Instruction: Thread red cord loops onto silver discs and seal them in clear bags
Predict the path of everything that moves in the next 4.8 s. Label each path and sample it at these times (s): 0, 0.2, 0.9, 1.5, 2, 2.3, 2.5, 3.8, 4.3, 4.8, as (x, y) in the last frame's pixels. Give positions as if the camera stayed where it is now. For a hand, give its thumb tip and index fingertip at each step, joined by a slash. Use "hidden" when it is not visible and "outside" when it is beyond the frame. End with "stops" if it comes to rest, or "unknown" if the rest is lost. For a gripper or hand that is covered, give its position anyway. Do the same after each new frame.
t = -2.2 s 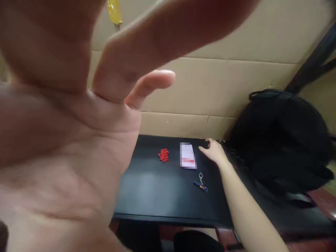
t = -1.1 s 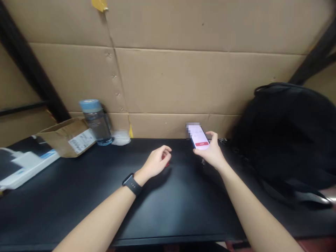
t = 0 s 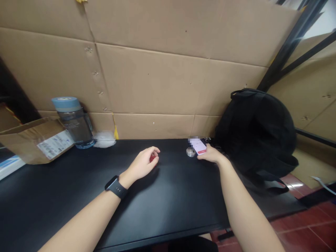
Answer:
stack of silver discs: (191, 152) (191, 152) (191, 152) (191, 152) (184, 153) (178, 155) (177, 156) (174, 150) (169, 150) (168, 151)
left hand: (157, 157)/(160, 154) (157, 158)/(160, 154) (158, 160)/(162, 156) (149, 152)/(151, 151) (153, 169)/(157, 153) (152, 164)/(156, 151) (152, 163)/(156, 152) (147, 154)/(148, 155) (146, 152)/(149, 152) (142, 159)/(146, 155)
right hand: (199, 157)/(203, 148) (198, 157)/(203, 155) (199, 153)/(209, 148) (196, 148)/(196, 143) (187, 155)/(183, 147) (181, 160)/(177, 150) (180, 161)/(175, 151) (179, 155)/(178, 146) (176, 156)/(175, 145) (174, 158)/(173, 146)

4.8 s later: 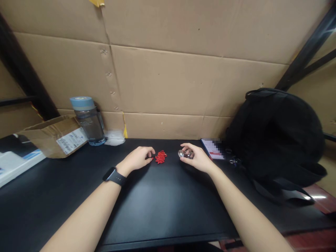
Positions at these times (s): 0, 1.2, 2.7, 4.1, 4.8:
silver disc: hidden hidden (173, 154) (178, 173) (178, 173)
red cord loop: (154, 158) (158, 150) (170, 154) (178, 171) (178, 171)
left hand: (151, 158)/(154, 155) (158, 151)/(158, 149) (169, 153)/(170, 154) (160, 163)/(160, 163) (159, 161)/(159, 163)
right hand: (183, 159)/(181, 148) (181, 160)/(180, 148) (175, 154)/(172, 157) (190, 161)/(187, 155) (190, 158)/(187, 151)

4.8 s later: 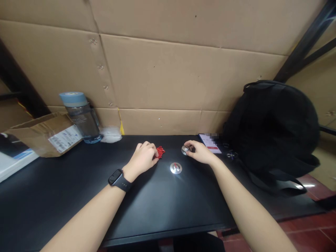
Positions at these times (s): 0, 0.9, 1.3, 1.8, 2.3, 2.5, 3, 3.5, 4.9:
silver disc: hidden hidden hidden hidden hidden hidden (176, 144) (167, 148) (163, 154)
left hand: (157, 157)/(157, 159) (158, 151)/(160, 151) (158, 150)/(160, 151) (159, 150)/(159, 151) (159, 149)/(159, 150) (160, 149)/(160, 151) (163, 148)/(163, 149) (165, 149)/(166, 150) (162, 151)/(163, 154)
right hand: (188, 153)/(184, 147) (188, 153)/(185, 147) (188, 154)/(185, 147) (188, 153)/(185, 147) (187, 153)/(185, 147) (187, 152)/(185, 146) (176, 149)/(177, 141) (167, 156)/(170, 148) (177, 169)/(174, 169)

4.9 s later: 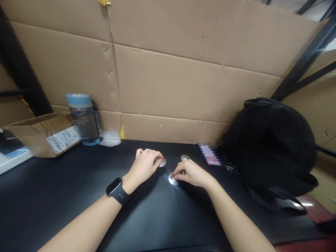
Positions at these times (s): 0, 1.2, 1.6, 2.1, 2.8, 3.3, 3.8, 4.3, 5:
silver disc: (173, 178) (170, 162) (169, 162) (171, 162) (176, 158) (175, 158) (176, 158) (180, 155) (178, 159)
silver disc: (162, 162) (168, 162) (168, 162) (169, 162) (175, 158) (174, 158) (175, 158) (179, 155) (177, 159)
red cord loop: (174, 176) (174, 159) (173, 161) (174, 162) (181, 159) (179, 160) (183, 159) (185, 157) (184, 160)
red cord loop: (160, 160) (165, 159) (165, 162) (166, 163) (172, 160) (171, 160) (173, 160) (176, 157) (175, 161)
small clear plastic bag: hidden hidden hidden hidden (111, 138) (111, 138) (110, 140) (153, 180) (165, 191)
left hand: (161, 159)/(163, 162) (166, 160)/(166, 161) (166, 160)/(166, 161) (159, 155)/(159, 156) (106, 143)/(108, 144) (108, 141)/(107, 140) (106, 136)/(105, 135) (154, 170)/(158, 172) (163, 203)/(162, 194)
right hand: (176, 179)/(173, 178) (172, 161)/(173, 161) (171, 162)/(168, 155) (170, 169)/(169, 157) (175, 164)/(174, 154) (174, 165)/(173, 155) (176, 164)/(175, 154) (178, 161)/(178, 151) (177, 166)/(175, 155)

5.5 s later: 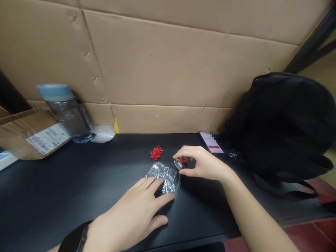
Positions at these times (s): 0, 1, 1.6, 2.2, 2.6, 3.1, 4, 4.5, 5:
silver disc: (178, 164) (175, 175) (172, 174) (168, 170) (166, 168) (166, 168) (164, 167) (168, 169) (164, 169)
silver disc: (178, 164) (175, 175) (171, 174) (168, 170) (166, 168) (166, 168) (164, 167) (168, 169) (164, 169)
red cord loop: (184, 160) (180, 173) (173, 173) (170, 170) hidden hidden hidden hidden hidden
small clear plastic bag: (164, 178) (164, 175) (165, 175) (167, 178) (169, 182) (166, 182) (164, 167) (168, 168) (164, 168)
left hand: (164, 217)/(175, 198) (172, 213)/(179, 190) (165, 214)/(179, 193) (159, 217)/(176, 199) (153, 194)/(164, 198) (159, 182)/(162, 173) (158, 164)/(155, 166) (164, 170)/(165, 164) (161, 175)/(164, 163)
right hand: (181, 173)/(175, 161) (178, 185)/(178, 176) (177, 179)/(170, 169) (171, 174)/(165, 166) (170, 179)/(165, 169) (175, 176)/(174, 173) (172, 166)/(173, 164) (176, 165)/(176, 166) (175, 167)/(171, 168)

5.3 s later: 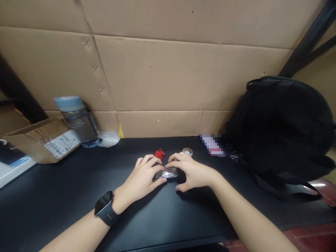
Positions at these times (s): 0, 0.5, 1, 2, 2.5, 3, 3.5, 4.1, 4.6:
silver disc: (167, 173) (169, 178) (170, 179) (166, 169) (149, 174) (144, 169) (128, 143) (129, 139) (129, 139)
silver disc: (167, 173) (169, 178) (170, 179) (166, 169) (149, 174) (144, 169) (128, 143) (129, 139) (129, 139)
small clear plastic bag: (167, 173) (168, 178) (169, 179) (165, 170) (148, 174) (143, 170) (128, 143) stops
left hand: (166, 181)/(167, 171) (159, 175)/(162, 171) (163, 170)/(164, 170) (157, 170)/(161, 161) (140, 168)/(143, 162) (143, 188)/(151, 175) (137, 151)/(134, 144) (144, 149)/(144, 144) (155, 155)/(160, 153)
right hand: (177, 187)/(167, 171) (176, 184)/(169, 178) (177, 184)/(168, 178) (173, 173)/(166, 163) (176, 172)/(169, 164) (177, 172)/(171, 166) (181, 162)/(177, 158) (188, 156)/(184, 149) (188, 155)/(184, 148)

